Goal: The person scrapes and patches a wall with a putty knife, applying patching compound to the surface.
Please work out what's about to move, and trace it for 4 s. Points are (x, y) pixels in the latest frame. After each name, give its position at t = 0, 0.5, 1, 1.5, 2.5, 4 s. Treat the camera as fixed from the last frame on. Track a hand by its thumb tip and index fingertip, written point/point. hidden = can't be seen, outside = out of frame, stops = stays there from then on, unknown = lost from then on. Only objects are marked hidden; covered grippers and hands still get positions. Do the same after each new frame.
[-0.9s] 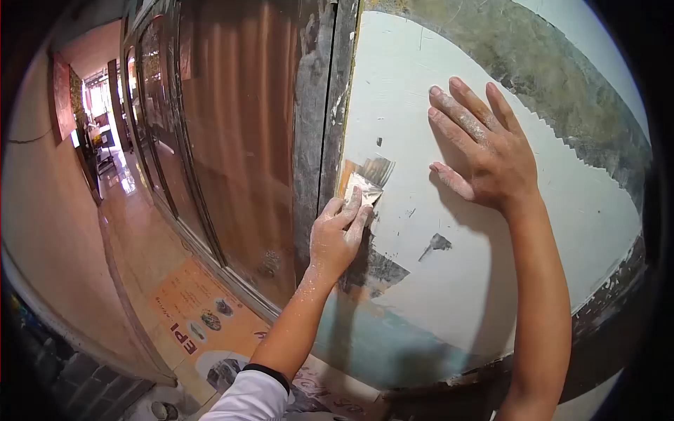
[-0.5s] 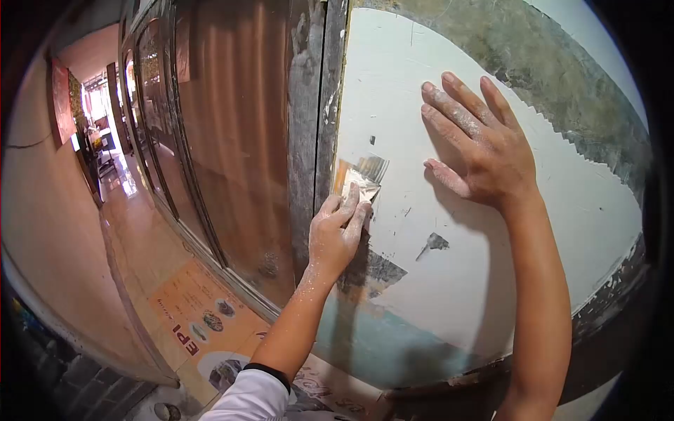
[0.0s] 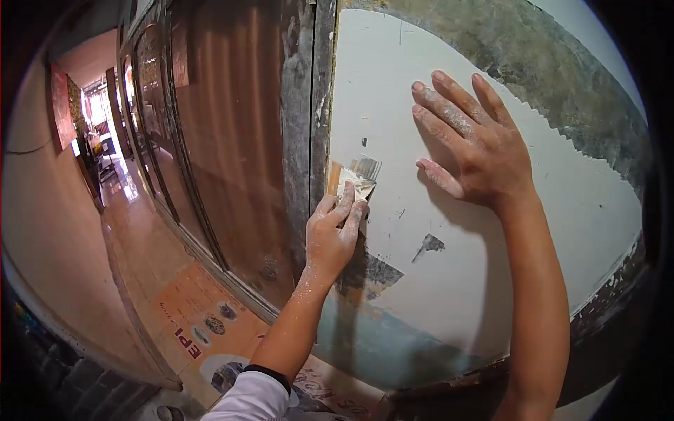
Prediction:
metal putty knife coated in white compound: (354, 186) (361, 173) (361, 169) (354, 193) (363, 175) (338, 233)
left hand: (359, 205)/(350, 182) (363, 190)/(352, 167) (365, 189)/(355, 165) (360, 211)/(350, 188) (367, 194)/(355, 172) (342, 246)/(334, 228)
right hand: (428, 158)/(421, 111) (430, 157)/(421, 110) (426, 155)/(421, 112) (429, 157)/(421, 113) (427, 156)/(415, 109) (468, 166)/(453, 131)

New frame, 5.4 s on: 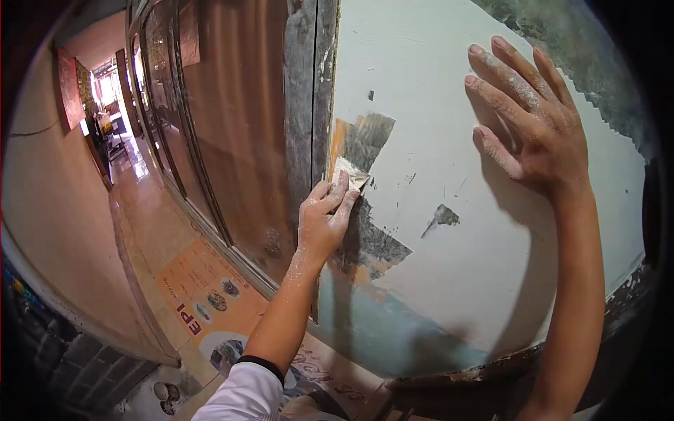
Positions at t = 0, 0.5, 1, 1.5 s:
metal putty knife coated in white compound: (350, 177) (353, 168) (363, 143) (371, 127)
left hand: (354, 195)/(346, 172) (356, 184)/(348, 161) (368, 163)/(357, 141) (376, 147)/(361, 122)

